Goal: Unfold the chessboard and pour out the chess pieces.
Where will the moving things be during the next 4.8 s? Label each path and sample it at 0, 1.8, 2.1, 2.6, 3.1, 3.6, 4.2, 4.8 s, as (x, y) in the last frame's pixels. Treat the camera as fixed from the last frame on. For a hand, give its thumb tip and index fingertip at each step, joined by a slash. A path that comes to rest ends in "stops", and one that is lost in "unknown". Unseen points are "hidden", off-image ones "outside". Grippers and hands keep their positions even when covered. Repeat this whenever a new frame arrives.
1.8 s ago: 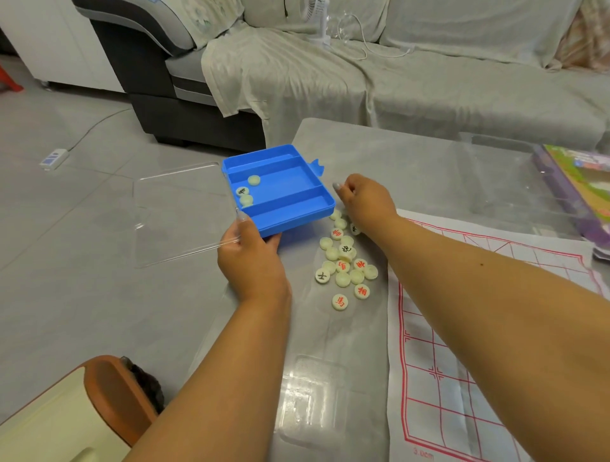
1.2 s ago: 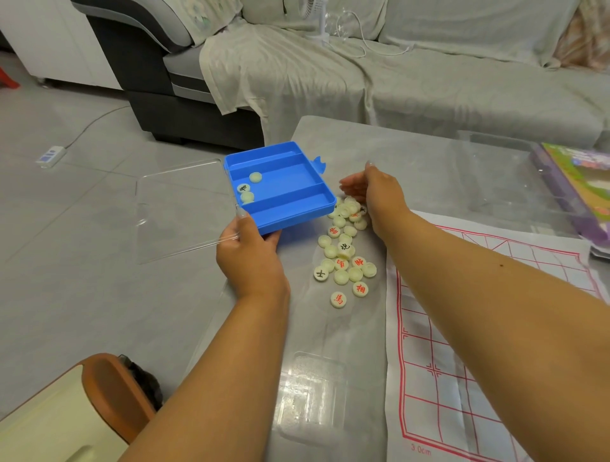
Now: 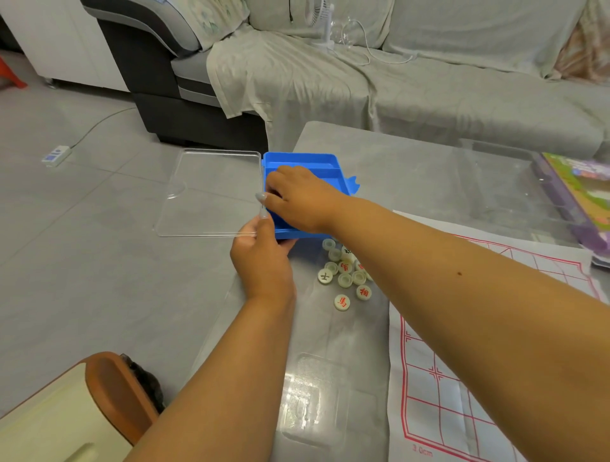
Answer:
blue plastic box with clear lid: (303, 193) (289, 190) (290, 191) (259, 182) (249, 176) (301, 184) (313, 198) (244, 181)
left hand: (266, 215)/(284, 213) (254, 213)/(264, 209) (252, 214)/(263, 209) (226, 215)/(236, 208) (210, 204)/(224, 199) (259, 206)/(273, 201) (271, 209)/(285, 204) (208, 205)/(218, 199)
right hand: (259, 191)/(279, 201) (367, 154)/(362, 156) (357, 186)/(349, 193) (362, 179)/(344, 182) (325, 196)/(312, 193) (276, 200)/(266, 183) (277, 204)/(286, 195) (316, 197)/(313, 200)

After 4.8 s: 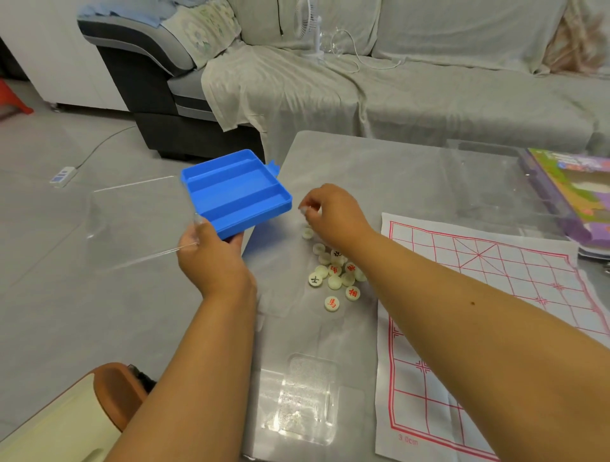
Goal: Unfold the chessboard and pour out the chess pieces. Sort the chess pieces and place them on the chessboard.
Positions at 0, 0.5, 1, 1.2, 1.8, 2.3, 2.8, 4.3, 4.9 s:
blue plastic box with clear lid: (235, 193) (345, 185) (404, 170) stops
black advisor chess piece: (315, 279) (315, 279) (315, 279) (315, 279) (315, 279) (315, 280) (307, 290) hidden (308, 292)
black general chess piece: (361, 275) (361, 275) (361, 275) (361, 275) (361, 275) (359, 277) (354, 309) (358, 323) (358, 323)
black horse chess piece: hidden hidden hidden hidden hidden hidden hidden (315, 264) (307, 276)
left hand: (201, 218)/(211, 211) (280, 195)/(283, 196) (336, 170)/(343, 172) (343, 172)/(337, 177) (324, 188)/(326, 190) (320, 280)/(312, 272) (309, 287)/(304, 278) (322, 263)/(308, 255) (291, 255)/(287, 269)
right hand: (304, 204)/(303, 207) (391, 181)/(380, 188) (440, 173)/(437, 178) (444, 184)/(437, 186) (390, 205)/(381, 204) (359, 278)/(353, 266) (349, 306)/(345, 296) (347, 284)/(334, 277) (339, 253)/(335, 249)

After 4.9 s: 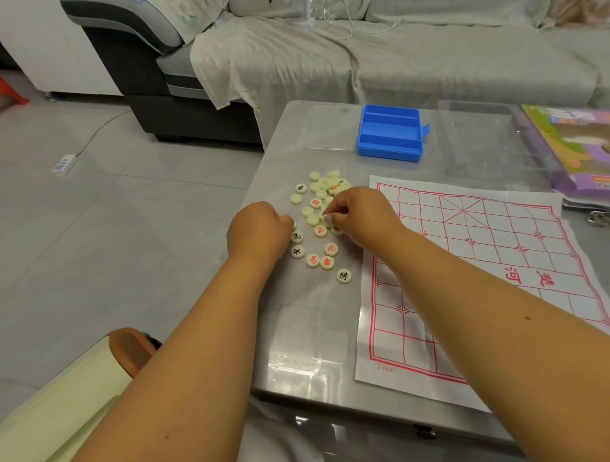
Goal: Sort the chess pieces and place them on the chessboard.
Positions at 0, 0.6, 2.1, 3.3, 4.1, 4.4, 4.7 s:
left hand: (280, 217)/(277, 230) (315, 214)/(313, 208) (276, 201)/(275, 207) (284, 191)/(287, 200) (293, 171)/(291, 184) (279, 188)/(279, 195) (321, 195)/(317, 191)
right hand: (325, 213)/(323, 211) (345, 208)/(337, 205) (334, 227)/(325, 217) (349, 206)/(339, 199) (337, 194)/(342, 181) (335, 210)/(337, 196) (336, 203)/(337, 204)

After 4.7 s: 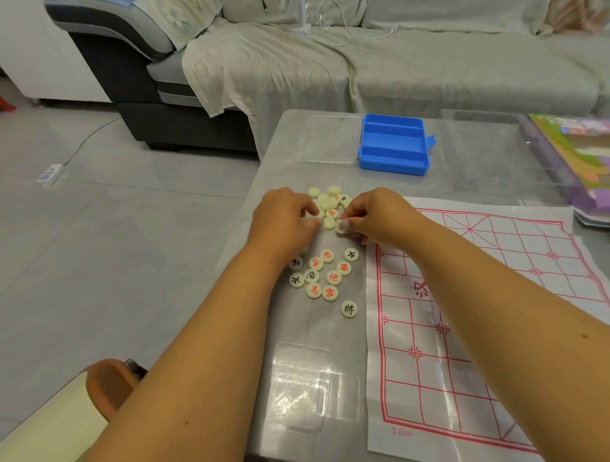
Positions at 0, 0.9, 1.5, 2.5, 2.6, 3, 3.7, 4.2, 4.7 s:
red advisor chess piece: (342, 227) (355, 230) stops
left hand: (321, 214)/(317, 209) (306, 205)/(303, 211) (310, 201)/(308, 208) (301, 193)/(303, 200) (297, 192)/(299, 200) (310, 193)/(321, 185) (317, 189)/(319, 184) (317, 186)/(311, 196) (295, 179)/(285, 187)
right hand: (339, 223)/(339, 224) (330, 194)/(331, 194) (337, 218)/(348, 223) (338, 205)/(338, 206) (344, 193)/(342, 193) (329, 194)/(329, 187) (338, 182)/(349, 180) (325, 186)/(321, 179) (348, 186)/(346, 182)

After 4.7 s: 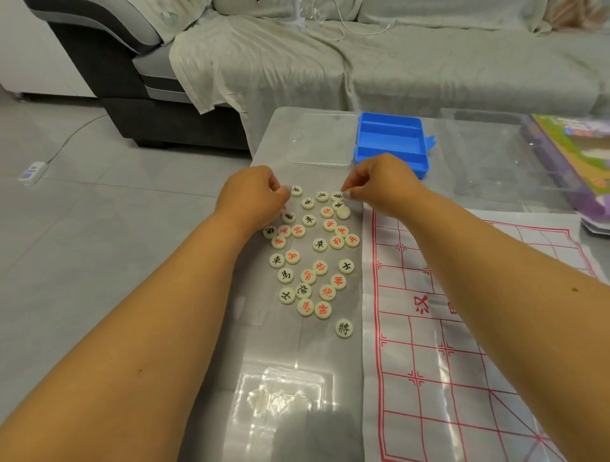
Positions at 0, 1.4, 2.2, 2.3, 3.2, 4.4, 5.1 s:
red elephant chess piece: (323, 310) (323, 310) (323, 310) (323, 310) (323, 310) (342, 317) (320, 318)
red general chess piece: (338, 281) (338, 281) hidden hidden (338, 279) (359, 259) (508, 355)
red soldier chess piece: (293, 256) (294, 255) (375, 290) (410, 321) hidden (435, 373) (435, 373)
red advisor chess piece: (352, 240) (344, 245) (434, 298) (457, 335) hidden hidden (473, 364)
left hand: (286, 183)/(275, 191) (298, 253)/(292, 247) (393, 287)/(391, 268) (428, 322)/(426, 300) (331, 319)/(319, 297) (351, 323)/(348, 304) (317, 314)/(313, 301)
right hand: (343, 190)/(341, 187) (334, 251)/(331, 232) (425, 302)/(423, 287) (448, 337)/(446, 322) (335, 293)/(321, 265) (357, 261)/(351, 242) (513, 361)/(497, 342)

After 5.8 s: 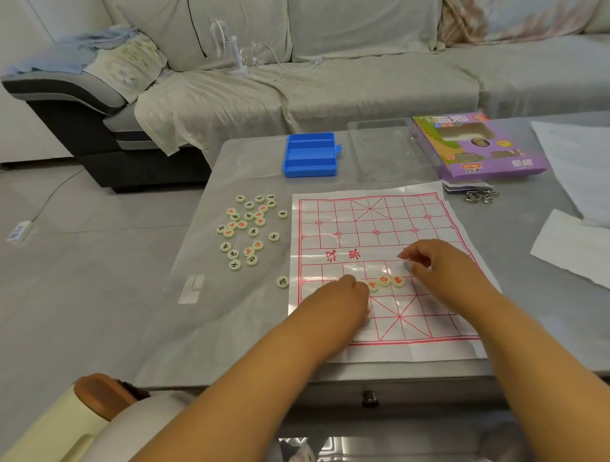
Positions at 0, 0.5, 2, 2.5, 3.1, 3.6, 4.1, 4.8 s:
red elephant chess piece: (308, 294) (368, 313) stops
black advisor chess piece: (274, 236) (274, 236) (271, 240) (274, 268) (265, 270) (370, 219) (368, 224) (368, 224)
black cannon chess piece: (252, 259) hidden (247, 261) (243, 268) (240, 266) (336, 221) hidden hidden
left hand: (356, 309)/(361, 289) (256, 236)/(245, 236) (254, 267)/(246, 254) (244, 266)/(232, 269) (243, 265)/(236, 265) (338, 224)/(333, 219) (252, 237)/(229, 227) (236, 243)/(225, 245)
right hand: (404, 261)/(397, 253) (280, 238)/(273, 229) (267, 251)/(257, 238) (270, 288)/(258, 262) (266, 274)/(256, 264) (367, 228)/(363, 217) (286, 224)/(288, 213) (282, 219)/(286, 202)

